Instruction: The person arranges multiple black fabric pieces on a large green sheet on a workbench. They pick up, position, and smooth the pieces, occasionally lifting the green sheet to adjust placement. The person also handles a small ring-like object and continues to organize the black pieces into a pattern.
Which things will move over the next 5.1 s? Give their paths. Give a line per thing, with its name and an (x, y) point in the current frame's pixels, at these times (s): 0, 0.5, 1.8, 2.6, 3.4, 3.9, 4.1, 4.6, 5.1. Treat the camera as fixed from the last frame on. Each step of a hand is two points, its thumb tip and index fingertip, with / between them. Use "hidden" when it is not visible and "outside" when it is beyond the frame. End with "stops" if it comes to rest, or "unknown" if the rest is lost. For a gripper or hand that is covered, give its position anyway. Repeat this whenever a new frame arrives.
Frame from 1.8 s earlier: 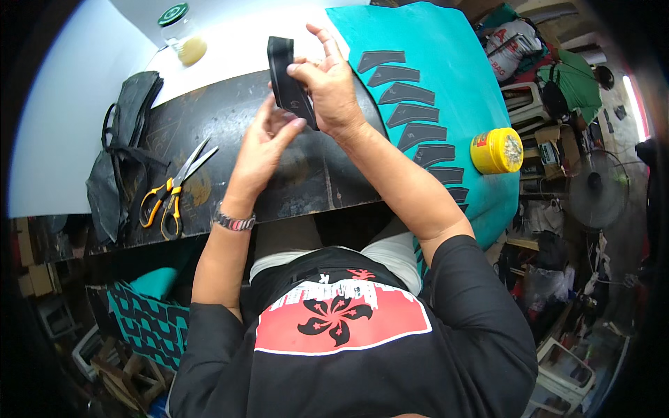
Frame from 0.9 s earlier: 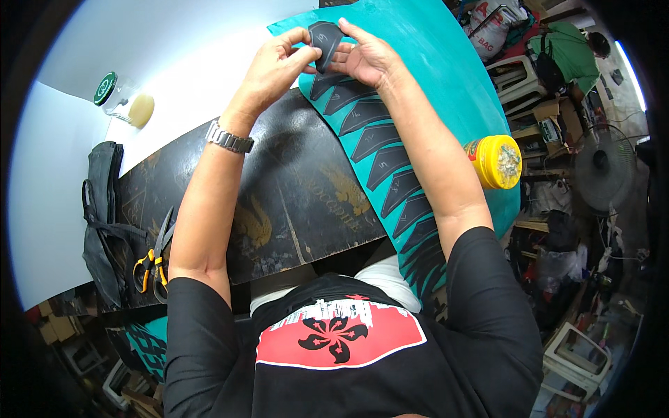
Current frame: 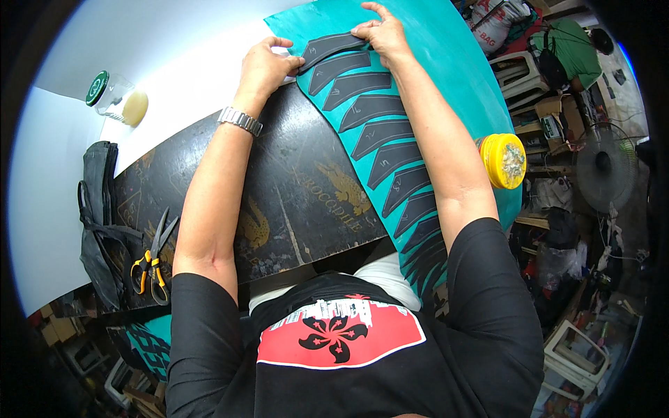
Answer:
left hand: (300, 60)/(290, 47) (301, 61)/(292, 48) (317, 89)/(306, 65) (320, 83)/(309, 65) (294, 161)/(287, 135) (176, 264)/(160, 252) (167, 255)/(154, 243) (117, 258)/(100, 253) (89, 263)/(85, 263)
right hand: (352, 36)/(359, 9) (353, 37)/(357, 10) (364, 29)/outside (352, 9)/outside (309, 37)/outside (246, 282)/(206, 268) (247, 298)/(207, 275) (259, 291)/(231, 258) (260, 295)/(233, 268)

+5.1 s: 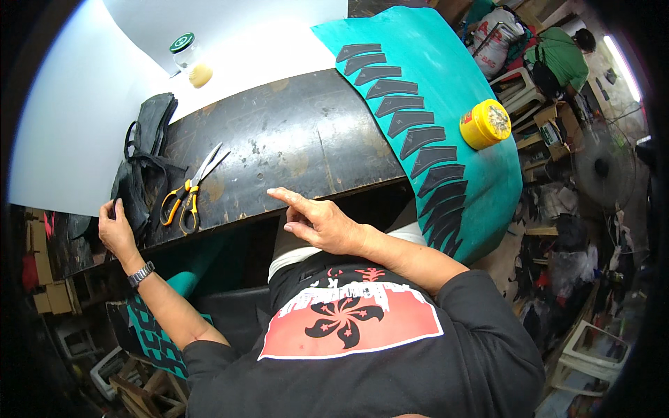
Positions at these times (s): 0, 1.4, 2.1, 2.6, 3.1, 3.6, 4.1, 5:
wide black fabric piece: hidden (366, 29) (360, 15) (343, 6) (350, 20) (347, 24) (344, 24) (345, 15)
left hand: (116, 200)/(111, 202) (345, 54)/(336, 47) (336, 50)/(324, 46) (333, 22)/(327, 23) (327, 49)/(321, 52) (328, 54)/(317, 50) (326, 55)/(312, 48) (341, 65)/(317, 35)
right hand: (289, 227)/(272, 188) (375, 33)/(388, 11) (369, 23)/(373, 7) (366, 18)/(370, 8) (362, 31)/(357, 14) (357, 34)/(352, 20) (354, 34)/(349, 19) (358, 32)/(348, 13)

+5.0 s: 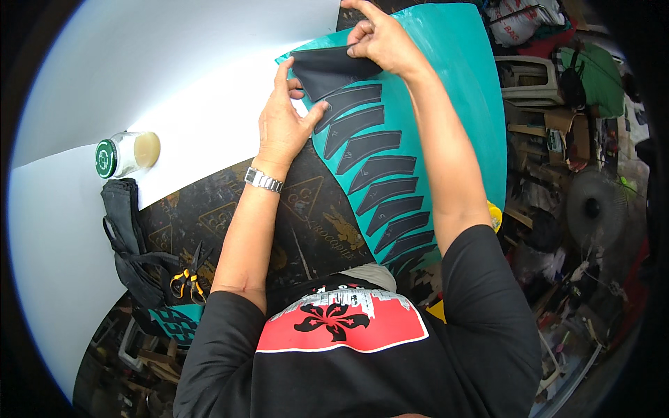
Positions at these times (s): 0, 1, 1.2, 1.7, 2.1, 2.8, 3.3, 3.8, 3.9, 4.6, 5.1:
yellow plastic jar: (493, 216) (493, 216) (493, 216) (493, 216) (493, 216) (493, 216) (493, 216) (493, 216) (493, 216) (493, 216) (479, 218)
left hand: (323, 106)/(289, 60) (301, 85)/(285, 74) (302, 84)/(284, 73) (303, 88)/(282, 68) (297, 100)/(270, 70) (334, 154)/(312, 109) (354, 85)/(349, 56) (379, 68)/(368, 37) (378, 63)/(366, 34) (356, 55)/(360, 27) (355, 88)/(355, 56)
right hand: (352, 54)/(341, 12) (341, 42)/(340, 28) (340, 41)/(340, 30) (339, 45)/(341, 34) (362, 36)/(363, 2) (336, 76)/(348, 36) (354, 58)/(383, 28) (350, 155)/(379, 117) (346, 169)/(374, 127) (349, 247)/(392, 218) (472, 216)/(526, 215)

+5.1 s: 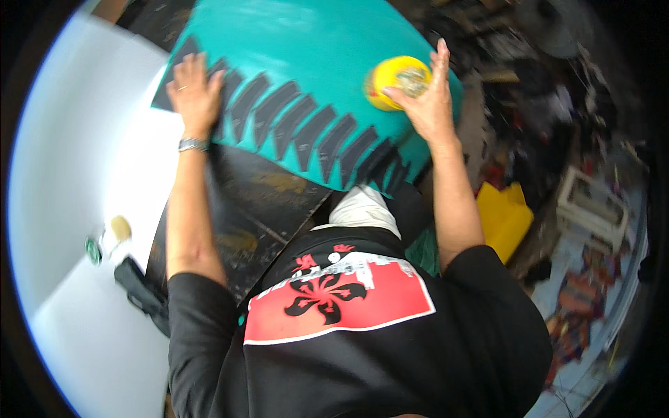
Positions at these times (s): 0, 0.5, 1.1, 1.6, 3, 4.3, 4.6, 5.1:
large green sheet: (308, 73) (308, 73) (308, 73) (341, 50) (373, 100) (392, 141) (399, 161) (359, 169)
yellow plastic jar: (398, 84) (376, 78) (173, 255) stops
left hand: (220, 74)/(202, 55) (293, 163)/(272, 133) (303, 166)/(277, 136) (293, 113)/(273, 82) (318, 150)/(318, 150) outside (262, 16)/(262, 15) (245, 249)/(227, 233)
right hand: (390, 88)/(446, 46) (361, 89)/(383, 21) (195, 290)/(131, 252) (366, 42)/(372, 17) outside (342, 194)/(333, 189) (361, 208)/(337, 217) (269, 170)/(228, 176)

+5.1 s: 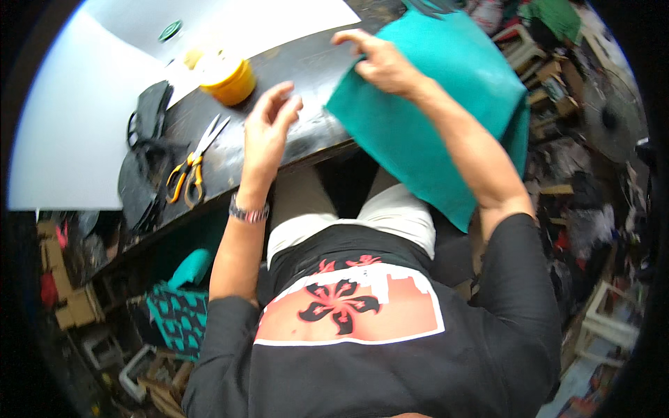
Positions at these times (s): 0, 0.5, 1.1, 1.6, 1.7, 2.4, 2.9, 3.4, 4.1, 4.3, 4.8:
large green sheet: (444, 104) (428, 91) (420, 103) (407, 101) (406, 100) (443, 125) (420, 122) (426, 119) (403, 105) stops
yellow plastic jar: (227, 78) (227, 78) (227, 78) (227, 78) (227, 78) (227, 78) (227, 78) (227, 78) (231, 43) outside outside
left hand: (298, 100)/(292, 85) (358, 139)/(360, 140) (313, 84)/(310, 86) (301, 86)/(300, 84) (301, 87)/(299, 85) (326, 78)/(317, 72) (310, 76)/(279, 59) (310, 111)/(273, 74) (302, 120)/(299, 105) (302, 120)/(301, 107) (297, 123)/(292, 107)
right hand: (367, 65)/(336, 41) (316, 72)/(292, 34) (481, 211)/(500, 219) (448, 214)/(457, 216) (449, 221)/(458, 221) (533, 276)/(530, 240) (443, 208)/(449, 170) (353, 145)/(355, 77) (226, 63)/(222, 27) outside outside

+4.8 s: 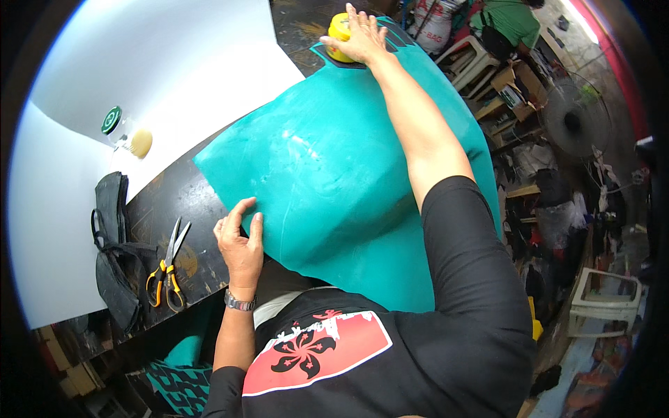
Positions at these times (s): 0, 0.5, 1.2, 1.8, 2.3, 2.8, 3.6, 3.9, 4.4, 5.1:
left hand: (259, 216)/(251, 201) (270, 209)/(253, 188) (160, 297)/(156, 242) (211, 330)/(212, 312) (225, 317)/(230, 319) (217, 295)/(233, 286) (219, 289)/(227, 282) (215, 288)/(227, 285) (238, 287)/(241, 295) (228, 307)/(228, 303)
right hand: (328, 42)/(351, 7) (281, 114)/(272, 72) (202, 335)/(173, 270) (194, 323)/(202, 321) (203, 322)/(209, 319) (212, 290)/(213, 297) (209, 307)/(216, 306) (203, 318)/(214, 305) unknown

